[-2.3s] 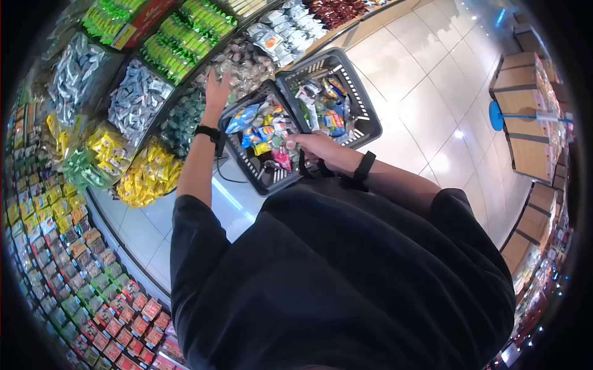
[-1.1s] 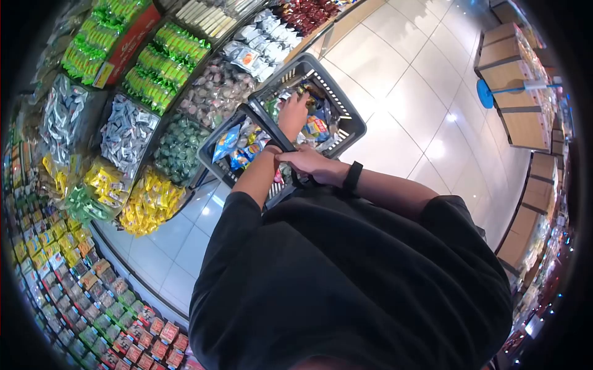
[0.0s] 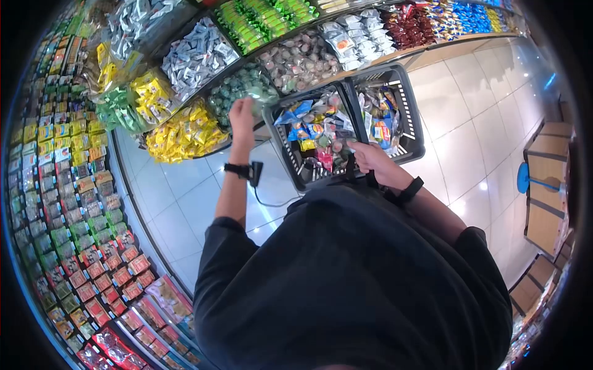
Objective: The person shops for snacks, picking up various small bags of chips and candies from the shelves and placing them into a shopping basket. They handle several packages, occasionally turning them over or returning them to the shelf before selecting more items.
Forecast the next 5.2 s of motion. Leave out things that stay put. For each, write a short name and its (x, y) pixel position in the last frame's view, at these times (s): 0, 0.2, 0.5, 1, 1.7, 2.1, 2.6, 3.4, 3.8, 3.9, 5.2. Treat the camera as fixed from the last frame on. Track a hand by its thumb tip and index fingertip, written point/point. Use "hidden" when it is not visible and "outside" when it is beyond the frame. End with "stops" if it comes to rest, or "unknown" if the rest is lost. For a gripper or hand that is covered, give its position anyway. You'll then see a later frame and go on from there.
gray shopping basket: (345, 128) (342, 128) (342, 128) (343, 129) (350, 129) (349, 126) (350, 123) (348, 126) (350, 125) (349, 126) (354, 111)
pink wrapped round candy: hidden hidden hidden (337, 137) (302, 84) hidden hidden hidden hidden hidden hidden
handful of wrapped round candies: hidden hidden hidden hidden hidden hidden (353, 139) (348, 145) (355, 149) (356, 149) (273, 89)
left hand: (249, 99)/(254, 102) (239, 103)/(227, 93) (243, 113)/(241, 109) (337, 148)/(338, 136) (297, 87)/(298, 78) (316, 129)/(317, 123) (346, 148)/(352, 130) (342, 146)/(346, 138) (350, 154)/(356, 139) (350, 153)/(356, 140) (279, 92)/(276, 83)
right hand: (350, 144)/(354, 154) (348, 146)/(350, 155) (346, 146)/(349, 155) (351, 146)/(368, 158) (351, 146)/(367, 157) (357, 141)/(375, 155) (359, 142)/(376, 156) (361, 138)/(378, 154) (360, 141)/(377, 157) (361, 142)/(377, 157) (371, 135)/(384, 148)

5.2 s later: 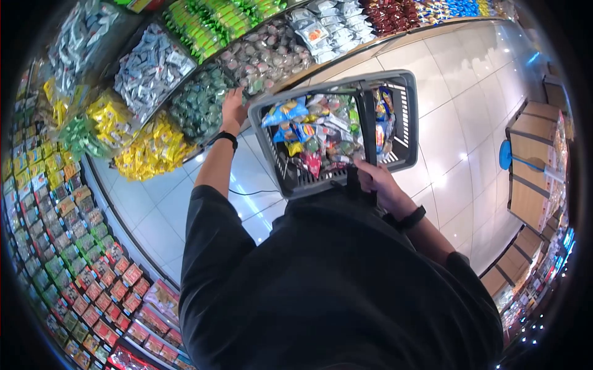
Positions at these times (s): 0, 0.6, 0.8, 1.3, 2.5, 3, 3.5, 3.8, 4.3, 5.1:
gray shopping basket: (338, 131) (340, 125) (338, 132) (335, 140) (335, 148) (327, 154) (324, 149) (321, 146) (322, 143) (329, 146)
green wrapped round candy: hidden hidden hidden (347, 152) (300, 142) (306, 145) (285, 157) (209, 149) hidden hidden
left hand: (247, 98)/(243, 88) (235, 93)/(234, 93) (196, 99)/(202, 101) (348, 155)/(345, 144) (302, 155)/(300, 149) (304, 154)/(304, 150) (288, 161)/(279, 153) (201, 141)/(202, 141) (195, 144)/(196, 142) (318, 163)/(321, 157)
right hand: (357, 159)/(372, 176) (359, 158)/(373, 171) (357, 161)/(372, 174) (358, 155)/(374, 170) (347, 164)/(366, 180) (342, 167)/(363, 183) (340, 165)/(361, 181) (343, 161)/(358, 176) (345, 154)/(360, 172) (346, 157)/(364, 175)

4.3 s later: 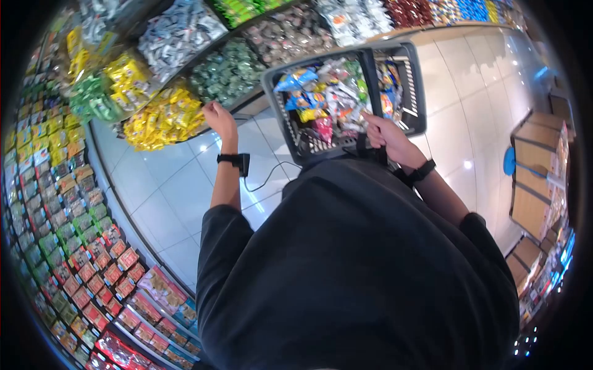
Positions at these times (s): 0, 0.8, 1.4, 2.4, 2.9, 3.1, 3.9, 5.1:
gray shopping basket: (345, 102) (352, 104) (350, 105) (348, 108) (350, 107) (353, 106) (357, 102) (360, 98)
green wrapped round candy: hidden (333, 123) (219, 80) hidden hidden hidden hidden hidden
pink wrapped round candies: hidden hidden hidden hidden (345, 126) (326, 112) (340, 77) (328, 92)
left hand: (215, 104)/(215, 104) (334, 135)/(337, 129) (207, 85)/(215, 84) (342, 133)/(342, 128) (339, 130)/(338, 124) (323, 117)/(320, 116) (324, 96)/(336, 82) (330, 103)/(332, 95)

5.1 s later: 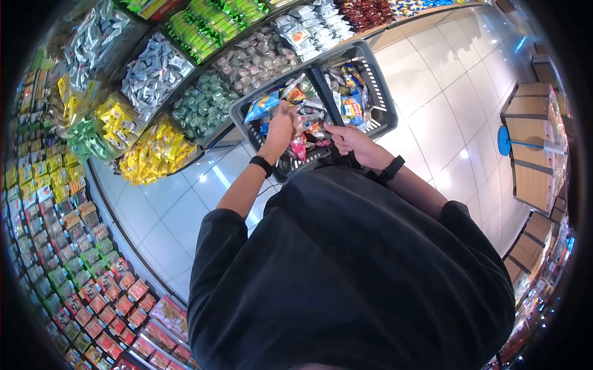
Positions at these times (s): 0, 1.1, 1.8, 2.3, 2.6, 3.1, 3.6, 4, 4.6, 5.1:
gray shopping basket: (313, 109) (314, 113) (307, 116) (307, 118) (307, 116) (313, 111) (315, 116) (319, 112) (325, 117) (321, 120)
pink wrapped round candies: (291, 109) (248, 55) hidden hidden hidden hidden hidden hidden hidden hidden
pink wrapped round candy: hidden hidden hidden hidden hidden (278, 113) (231, 66) hidden hidden hidden
pink wrapped round candy: hidden hidden hidden hidden hidden hidden hidden hidden (312, 92) (233, 65)
left hand: (294, 119)/(295, 112) (251, 60)/(232, 54) (273, 115)/(272, 111) (283, 124)/(275, 112) (277, 119)/(276, 111) (284, 115)/(276, 112) (237, 73)/(233, 70) (307, 108)/(313, 97) (316, 100)/(317, 88) (237, 72)/(231, 66)
right hand: (327, 125)/(345, 138) (322, 128)/(341, 140) (316, 131)/(337, 143) (316, 133)/(337, 143) (316, 133)/(337, 144) (320, 130)/(339, 143) (323, 131)/(339, 142) (329, 128)/(350, 141) (334, 137)/(347, 149) (332, 135)/(348, 150)

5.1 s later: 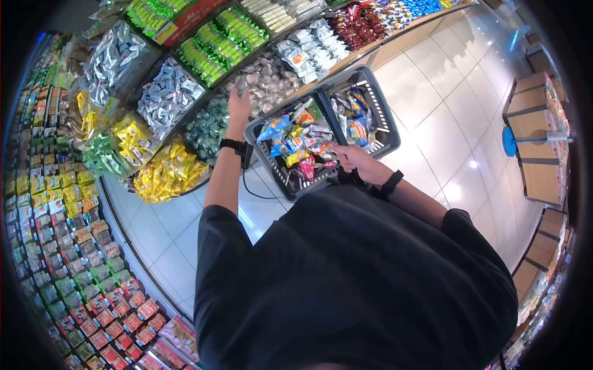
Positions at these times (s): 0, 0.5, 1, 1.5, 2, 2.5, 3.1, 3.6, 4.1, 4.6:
gray shopping basket: (322, 131) (326, 129) (337, 126) (337, 124) (331, 117) (321, 121) (326, 123) (328, 122) (334, 125) (332, 128)
pink wrapped round candy: hidden hidden hidden (340, 98) (315, 128) (240, 88) hidden hidden hidden hidden
pink wrapped round candy: hidden hidden hidden hidden hidden hidden hidden (333, 90) (288, 115) hidden
left hand: (245, 94)/(238, 89) (310, 161)/(312, 150) (340, 138)/(341, 124) (343, 110)/(345, 101) (309, 113)/(317, 115) (246, 93)/(232, 81) (340, 105)/(341, 92) (337, 102)/(336, 94) (285, 111)/(286, 108) (287, 116)/(288, 111)
right hand: (332, 145)/(349, 157) (338, 143)/(355, 154) (331, 152)/(330, 155) (329, 152)/(326, 159) (327, 146)/(329, 153) (322, 143)/(325, 152) (320, 150)/(320, 158) (322, 153)/(329, 161) (326, 150)/(329, 157) (328, 150)/(331, 157)

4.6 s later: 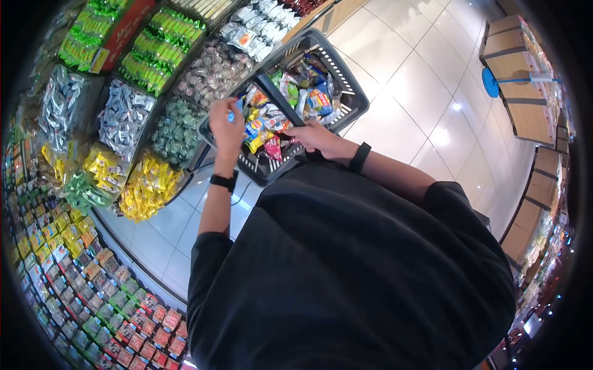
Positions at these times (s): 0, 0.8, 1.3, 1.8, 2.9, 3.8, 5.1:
gray shopping basket: (285, 106) (272, 109) (274, 111) (287, 109) (276, 102) (280, 91) (282, 97)
left hand: (235, 106)/(234, 101) (299, 112)/(303, 106) (303, 97)/(306, 95) (282, 85)/(282, 81) (127, 82)/(122, 78) (192, 75)/(191, 66) (259, 92)/(247, 87)
right hand: (287, 130)/(292, 137) (289, 132)/(307, 138) (290, 132)/(309, 141) (292, 131)/(307, 137) (295, 121)/(314, 128) (292, 115)/(311, 121) (298, 116)/(317, 125)

